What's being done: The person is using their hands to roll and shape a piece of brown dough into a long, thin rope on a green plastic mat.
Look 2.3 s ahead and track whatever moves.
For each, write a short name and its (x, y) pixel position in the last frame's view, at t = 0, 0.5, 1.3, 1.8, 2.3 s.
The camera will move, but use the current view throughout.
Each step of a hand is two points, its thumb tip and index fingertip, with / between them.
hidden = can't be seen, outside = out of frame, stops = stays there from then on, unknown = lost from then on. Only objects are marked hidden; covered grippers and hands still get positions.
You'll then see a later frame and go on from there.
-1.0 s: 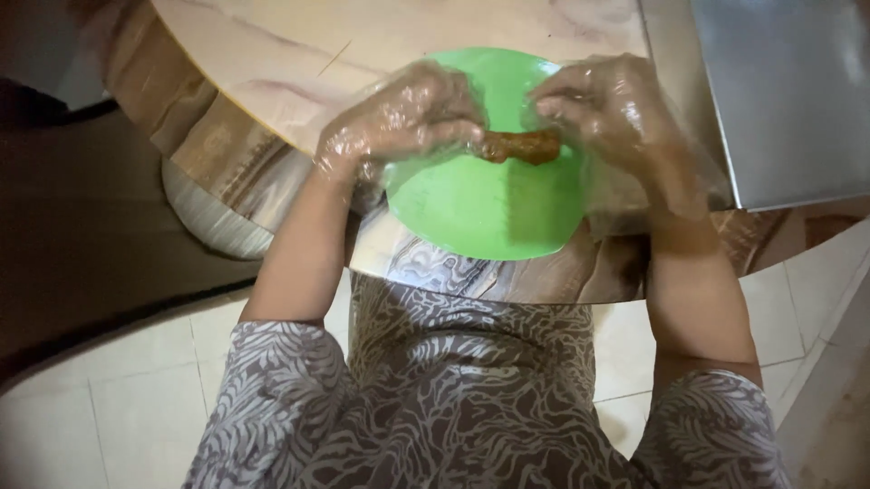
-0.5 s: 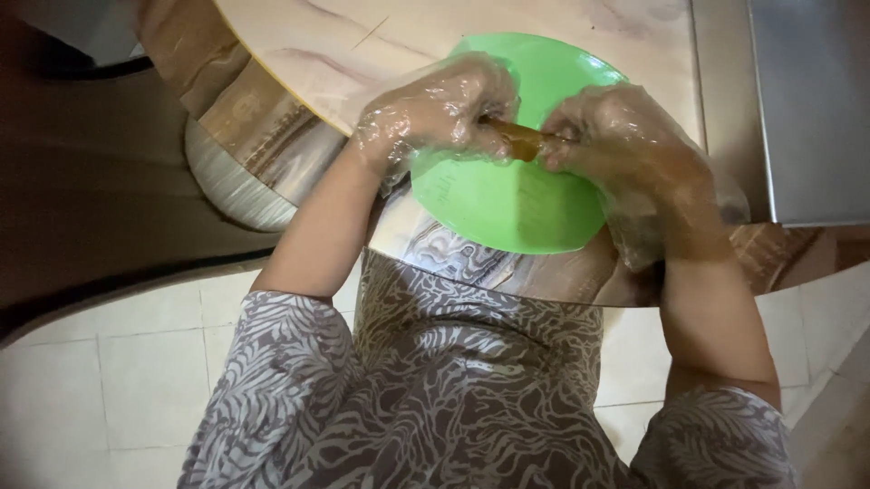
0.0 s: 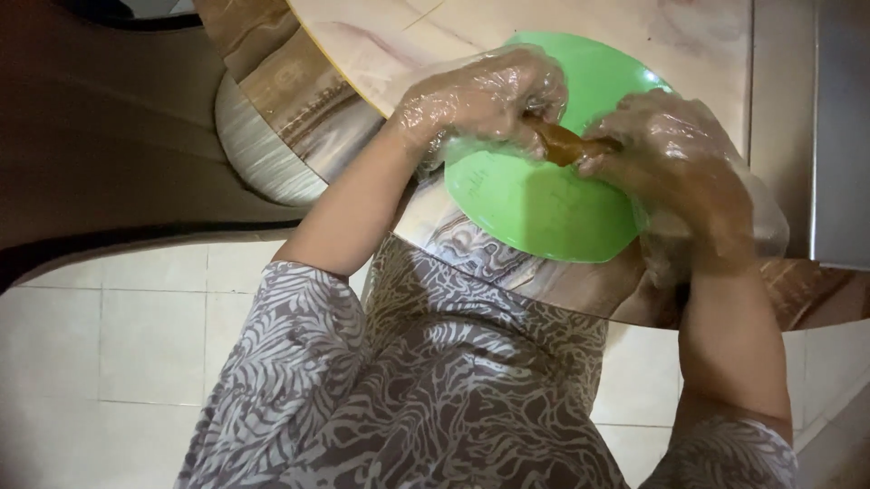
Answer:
piece of brown dough: (563, 144) (537, 130) (571, 126) (555, 137) (547, 130)
left hand: (540, 147)/(542, 124) (516, 138)/(516, 128) (535, 113)/(554, 128) (535, 123)/(513, 126) (552, 144)/(547, 133)
right hand: (580, 158)/(587, 134) (543, 146)/(568, 138) (600, 143)/(601, 135) (547, 168)/(556, 106) (591, 133)/(577, 141)

